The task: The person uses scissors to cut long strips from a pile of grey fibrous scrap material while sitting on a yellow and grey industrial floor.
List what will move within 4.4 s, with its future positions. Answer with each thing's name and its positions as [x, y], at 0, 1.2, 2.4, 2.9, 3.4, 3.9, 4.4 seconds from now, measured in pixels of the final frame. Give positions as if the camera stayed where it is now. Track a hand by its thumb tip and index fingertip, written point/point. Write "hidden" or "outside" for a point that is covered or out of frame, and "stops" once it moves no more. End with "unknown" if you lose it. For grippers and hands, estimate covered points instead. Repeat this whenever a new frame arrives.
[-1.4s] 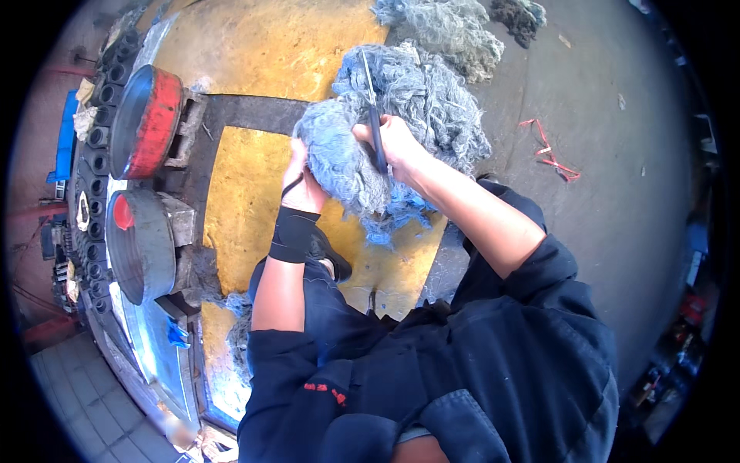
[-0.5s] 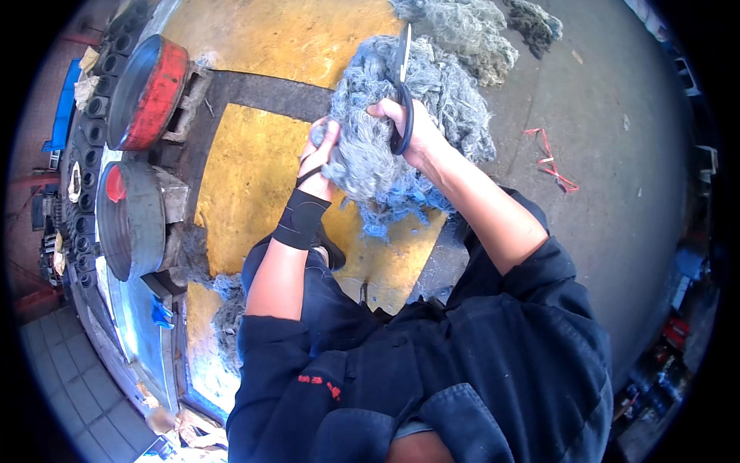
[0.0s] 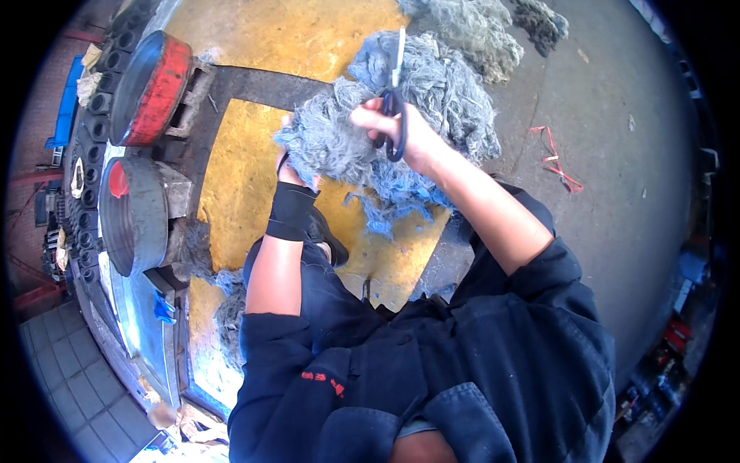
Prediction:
large black-handled scissors: [394, 102] [412, 97] [429, 110] [379, 117] [398, 107] [462, 105] [480, 96]
grey fibre clump: [326, 139] [339, 136] [316, 151] [323, 149] [315, 152] [233, 157] [193, 164]
left hand: [281, 120]/[316, 107] [309, 122]/[310, 111] [264, 138]/[285, 132] [281, 124]/[309, 112] [275, 140]/[279, 129] [209, 159]/[216, 146] [176, 169]/[187, 149]
right hand: [356, 116]/[368, 109] [386, 103]/[387, 114] [404, 125]/[410, 129] [356, 146]/[376, 128] [403, 122]/[411, 109] [457, 110]/[479, 108] [468, 109]/[490, 97]

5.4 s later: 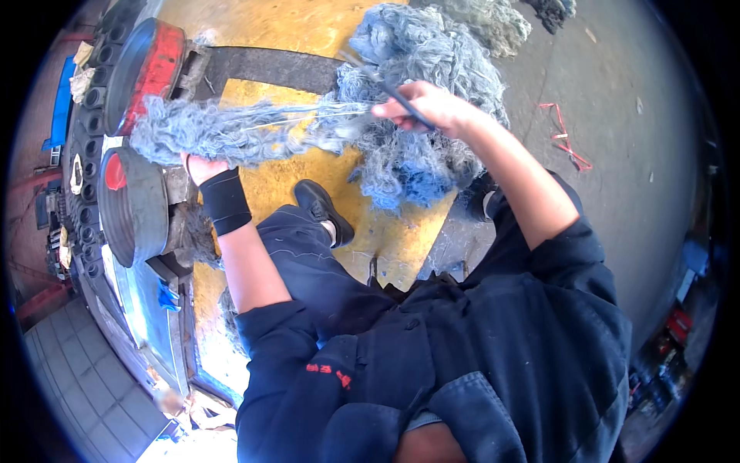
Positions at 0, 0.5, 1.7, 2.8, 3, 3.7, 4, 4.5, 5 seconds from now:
large black-handled scissors: [395, 96] [506, 70] [527, 55] [410, 68] [409, 66] [418, 108] [421, 102] [455, 121] [498, 82]
grey fibre clump: [202, 131] [188, 166] [178, 194] [334, 121] [365, 150] [173, 173] [227, 358] [226, 361] hidden
left hand: [183, 134]/[197, 111] [173, 174]/[180, 154] [164, 205]/[171, 185] [311, 126]/[308, 108] [341, 165]/[358, 141] [161, 191]/[166, 169] [226, 370]/[223, 356] [234, 360]/[218, 367] [243, 329]/[239, 331]
right hand: [373, 112]/[391, 116] [491, 61]/[495, 70] [522, 52]/[526, 51] [394, 100]/[393, 86] [395, 90]/[397, 77] [387, 97]/[389, 101] [399, 106]/[403, 109] [437, 122]/[441, 121] [483, 83]/[478, 87]

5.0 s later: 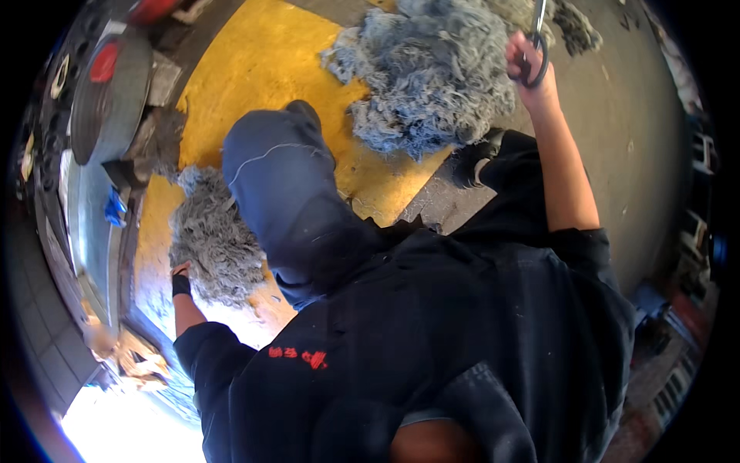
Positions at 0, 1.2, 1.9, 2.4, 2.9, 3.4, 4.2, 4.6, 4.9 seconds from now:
large black-handled scissors: [535, 44] [543, 49] [521, 26] [460, 13] [454, 10] [433, 17] [457, 21] [439, 17] [484, 3]
grey fibre clump: hidden [364, 108] [325, 26] outside outside [400, 61] outside outside [411, 9]
left hand: [188, 259]/[184, 261] [378, 124]/[359, 112] [293, 15]/[313, 9] outside outside [394, 82]/[395, 75] outside outside [384, 17]/outside
right hand: [523, 39]/[516, 43] [542, 24]/[532, 29] outside/[502, 13] [441, 32]/[437, 22] [435, 20]/[437, 17] [419, 28]/[419, 31] [437, 29]/[435, 32] [423, 26]/[423, 21] [462, 4]/[461, 5]

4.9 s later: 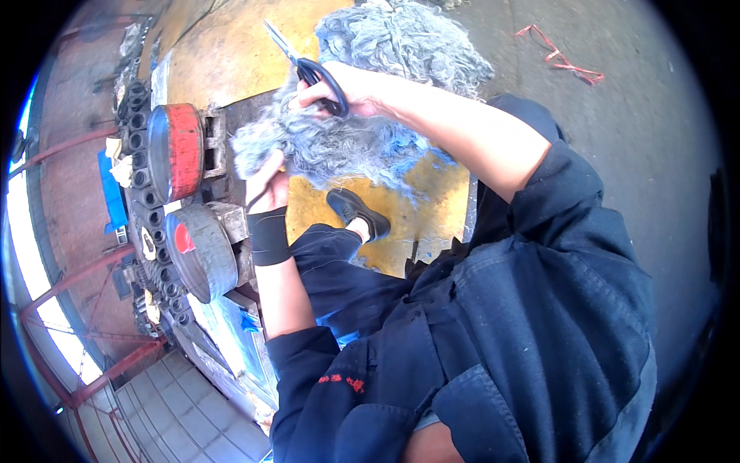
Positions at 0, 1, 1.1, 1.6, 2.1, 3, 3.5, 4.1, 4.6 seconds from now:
large black-handled scissors: [310, 74] [305, 118] [320, 100] [332, 104] [357, 65] [394, 93] [376, 56] outside outside
grey fibre clump: [283, 137] [199, 215] [192, 230] [211, 257] [216, 282] [309, 382] [328, 333] hidden hidden
left hand: [278, 156]/[264, 132] [201, 216]/[210, 197] [199, 231]/[204, 212] [202, 252]/[194, 239] [198, 290]/[189, 277] [297, 382]/[302, 392] [335, 338]/[332, 345] [254, 206]/[250, 205] [403, 40]/[360, 25]
right hand: [295, 103]/[302, 96] [295, 140]/[314, 137] [308, 122]/[324, 120] [330, 130]/[354, 108] [350, 77]/[371, 67] [392, 109]/[401, 90] [361, 70]/[375, 66] outside outside

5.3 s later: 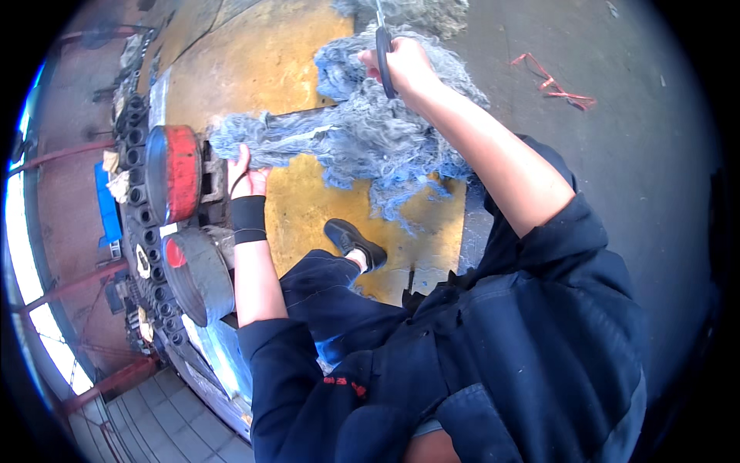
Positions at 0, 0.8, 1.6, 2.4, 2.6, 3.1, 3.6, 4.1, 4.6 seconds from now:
large black-handled scissors: [384, 46] [277, 153] [334, 107] [409, 26] [362, 48] [333, 82] [358, 50] [340, 102] [349, 62]
frayed grey fabric strip: [295, 133] [228, 176] [299, 156] [340, 125] [347, 138] [331, 153] [326, 135] [340, 154] [356, 139]
left hand: [245, 146]/[241, 135] [177, 198]/[187, 166] [273, 174]/[274, 163] [320, 197]/[319, 189] [332, 203]/[324, 187] [323, 179]/[318, 157] [300, 195]/[289, 170] [348, 162]/[333, 136] [364, 174]/[359, 179]
right hand: [359, 56]/[370, 63] [278, 182]/[278, 158] [336, 119]/[350, 113] [389, 34]/[395, 36] [349, 69]/[355, 67] [325, 108]/[329, 95] [363, 63]/[370, 49] [334, 123]/[338, 109] [342, 67]/[351, 56]

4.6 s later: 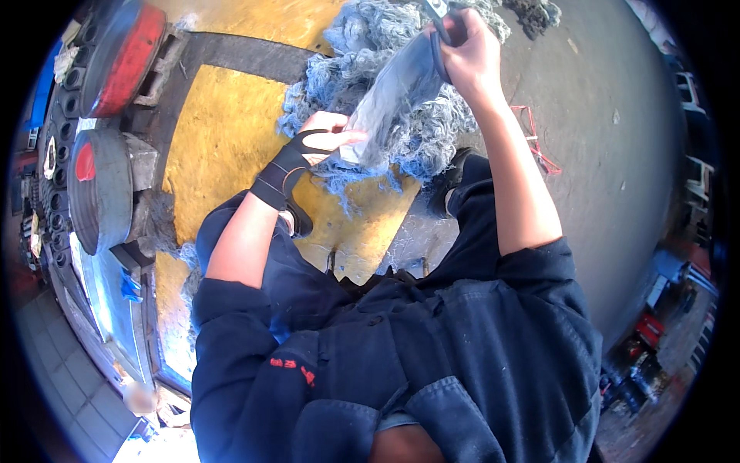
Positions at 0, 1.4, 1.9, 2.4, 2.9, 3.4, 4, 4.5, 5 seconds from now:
large black-handled scissors: [442, 29] [363, 47] [355, 33] [467, 30] [445, 38] [395, 57] [379, 67] [406, 85] [338, 156]
frayed grey fabric strip: [391, 98] [204, 72] [174, 79] [307, 62] [374, 98] [355, 101] [324, 114] [298, 136] [290, 130]
right hand: [432, 27]/[447, 26] [339, 81]/[342, 66] [344, 51]/[347, 46] [449, 24]/[446, 27] [427, 49]/[430, 54] [380, 89]/[392, 72] [381, 94]/[395, 71] [393, 88]/[410, 98] [324, 130]/[337, 186]

